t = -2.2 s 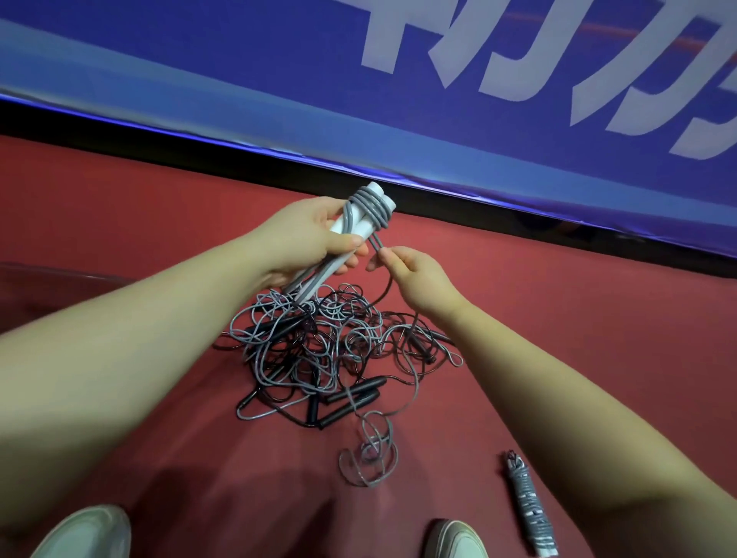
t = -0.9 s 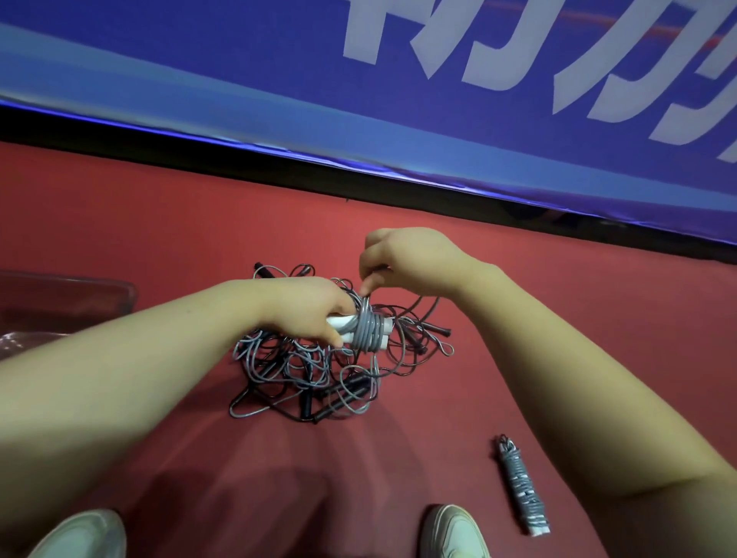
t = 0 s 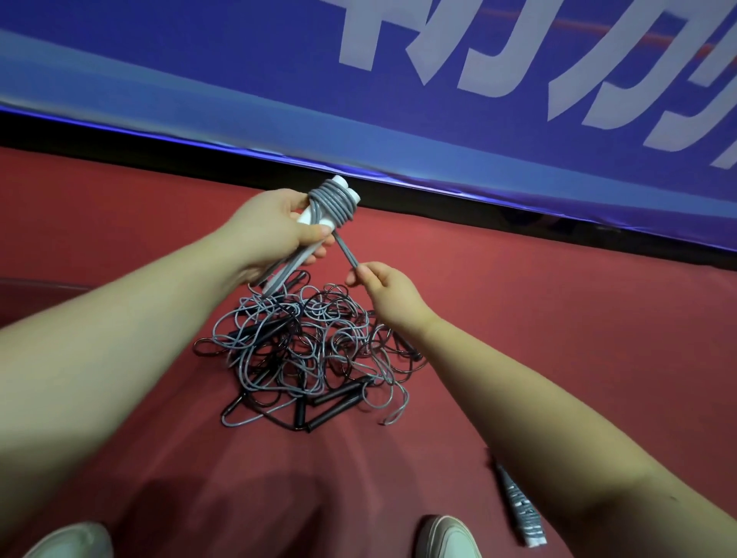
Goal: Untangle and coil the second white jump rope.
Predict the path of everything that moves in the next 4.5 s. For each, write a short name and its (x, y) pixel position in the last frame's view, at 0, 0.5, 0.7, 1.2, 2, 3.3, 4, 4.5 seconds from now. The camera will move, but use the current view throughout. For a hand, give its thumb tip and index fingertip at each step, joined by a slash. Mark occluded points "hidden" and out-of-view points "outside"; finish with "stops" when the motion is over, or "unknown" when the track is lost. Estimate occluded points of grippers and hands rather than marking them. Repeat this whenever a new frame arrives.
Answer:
white-handled jump rope with gray cord: (319, 219) (280, 204) (268, 209) (318, 277) (354, 257) (337, 290) (347, 315) (374, 310)
left hand: (328, 232)/(335, 220) (287, 219)/(289, 210) (275, 222)/(277, 220) (315, 287)/(310, 280) (362, 273)/(352, 269) (336, 306)/(337, 277) (341, 337)/(339, 327) (364, 333)/(370, 315)
right hand: (359, 264)/(346, 281) (352, 280)/(341, 299) (348, 280)/(351, 295) (322, 237)/(334, 235) (372, 266)/(374, 287) (336, 233)/(336, 231) (342, 252)/(339, 253) (379, 322)/(373, 329)

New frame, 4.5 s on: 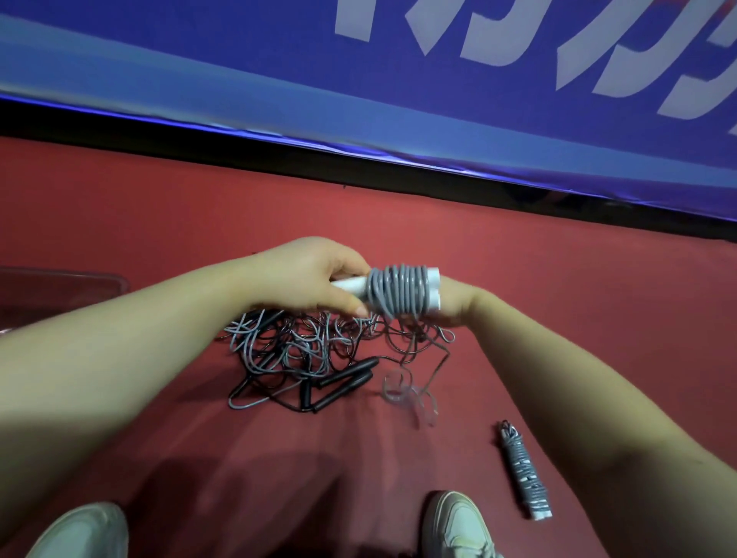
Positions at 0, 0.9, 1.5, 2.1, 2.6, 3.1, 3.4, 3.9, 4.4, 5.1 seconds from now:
white-handled jump rope with gray cord: (375, 290) (277, 198) (231, 194) (326, 292) (396, 264) (345, 223) (312, 208) (245, 207) (264, 219) (264, 217)
left hand: (366, 313)/(371, 295) (281, 217)/(278, 214) (237, 209)/(235, 215) (319, 305)/(318, 288) (387, 287)/(376, 255) (333, 249)/(341, 241) (306, 228)/(305, 223) (246, 225)/(242, 220) (257, 243)/(236, 218) (259, 234)/(250, 216)
right hand: (382, 302)/(375, 309) (337, 254)/(332, 276) (344, 272)/(357, 296) (324, 223)/(332, 214) (400, 279)/(405, 271) (377, 259)/(376, 265) (348, 259)/(356, 278) (340, 273)/(323, 281) (351, 292)/(362, 314) (352, 282)/(340, 298)

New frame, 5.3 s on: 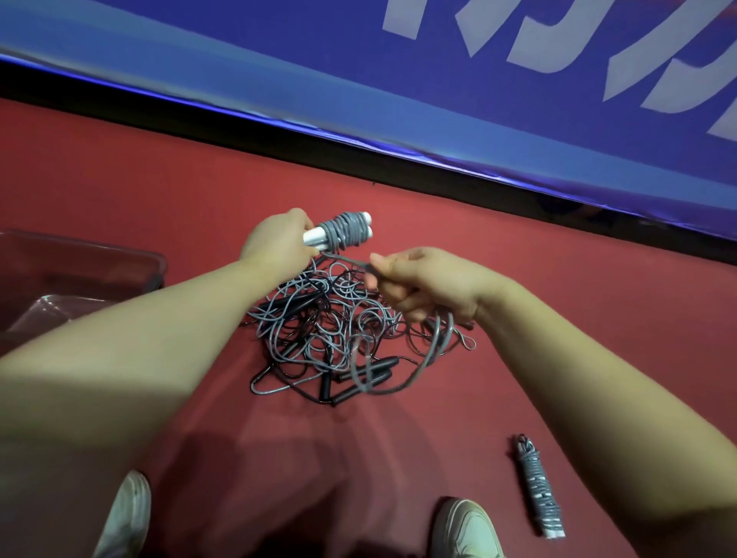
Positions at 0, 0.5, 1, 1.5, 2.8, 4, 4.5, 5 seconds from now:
white-handled jump rope with gray cord: (332, 235) (416, 312) (438, 342) (422, 228) (325, 182) (434, 322) (433, 208) (343, 211)
left hand: (313, 246)/(306, 228) (383, 302)/(393, 287) (416, 326)/(456, 301) (406, 250)/(416, 232) (314, 201)/(318, 194) (405, 323)/(410, 298) (410, 233)/(406, 213) (325, 231)/(328, 204)
right hand: (367, 258)/(368, 286) (449, 222)/(450, 241) (467, 255)/(469, 241) (394, 312)/(376, 271) (403, 286)/(395, 307) (462, 230)/(464, 234) (411, 265)/(391, 276) (369, 259)/(362, 281)

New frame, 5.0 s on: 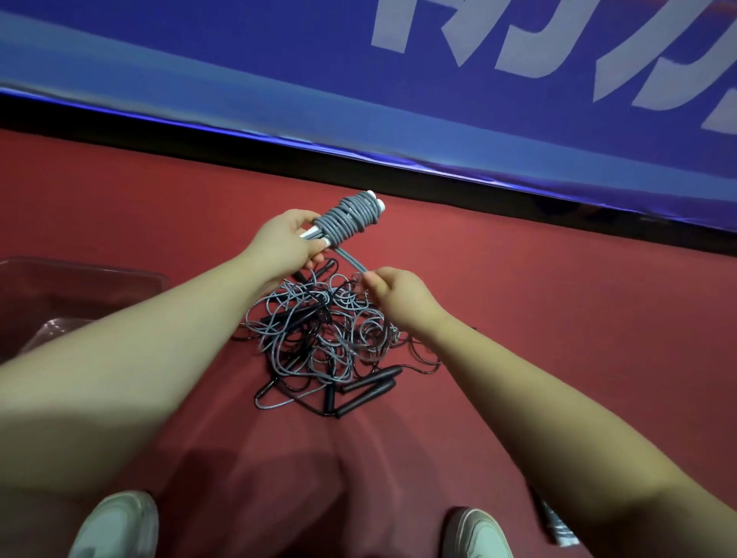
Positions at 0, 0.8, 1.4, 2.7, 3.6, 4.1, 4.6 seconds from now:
white-handled jump rope with gray cord: (337, 224) (338, 241) (398, 317) (402, 253) (366, 199) (363, 243) (411, 305)
left hand: (320, 245)/(322, 219) (315, 252)/(317, 229) (368, 304)/(389, 289) (359, 249)/(382, 228) (331, 206)/(334, 195) (344, 243)/(341, 234) (384, 267)/(400, 253)
right hand: (365, 270)/(359, 292) (376, 281)/(365, 295) (429, 240)/(404, 225) (397, 289)/(393, 253) (337, 280)/(340, 265) (353, 274)/(348, 277) (439, 251)/(416, 262)

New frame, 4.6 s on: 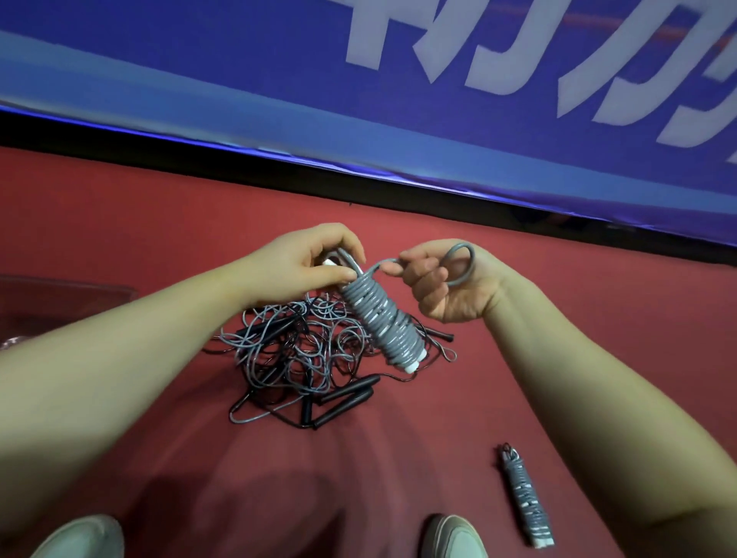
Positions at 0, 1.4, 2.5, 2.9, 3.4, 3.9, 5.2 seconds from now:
white-handled jump rope with gray cord: (375, 313) (368, 215) (343, 201) (363, 238) (366, 253) (346, 256) (356, 241)
left hand: (350, 276)/(364, 263) (325, 213)/(335, 209) (310, 204)/(313, 200) (348, 219)/(341, 202) (361, 226)/(357, 187) (359, 236)/(358, 194) (359, 217)/(363, 173)
right hand: (399, 261)/(379, 271) (331, 291)/(317, 290) (325, 235)/(308, 228) (359, 189)/(352, 214) (373, 190)/(365, 210) (380, 185)/(368, 197) (382, 176)/(378, 169)

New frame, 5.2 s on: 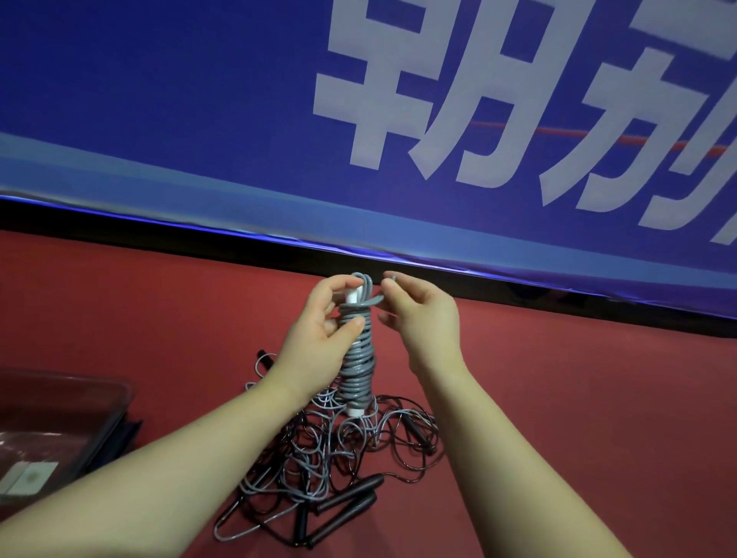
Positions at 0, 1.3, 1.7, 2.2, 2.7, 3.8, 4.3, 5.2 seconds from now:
white-handled jump rope with gray cord: (357, 345) (363, 368) (360, 376) (374, 355) (351, 356) (355, 359) (341, 352) (319, 387)
left hand: (360, 321)/(364, 285) (361, 335)/(376, 294) (365, 342)/(387, 307) (366, 316)/(386, 280) (359, 297)/(366, 275) (356, 283)/(361, 275) (339, 280)/(341, 271) (356, 310)/(331, 278)
right hand: (382, 282)/(378, 275) (376, 308)/(378, 302) (380, 322)/(387, 315) (378, 292)/(377, 274) (369, 300)/(394, 292) (359, 292)/(358, 281) (342, 286)/(341, 288) (345, 316)/(342, 289)

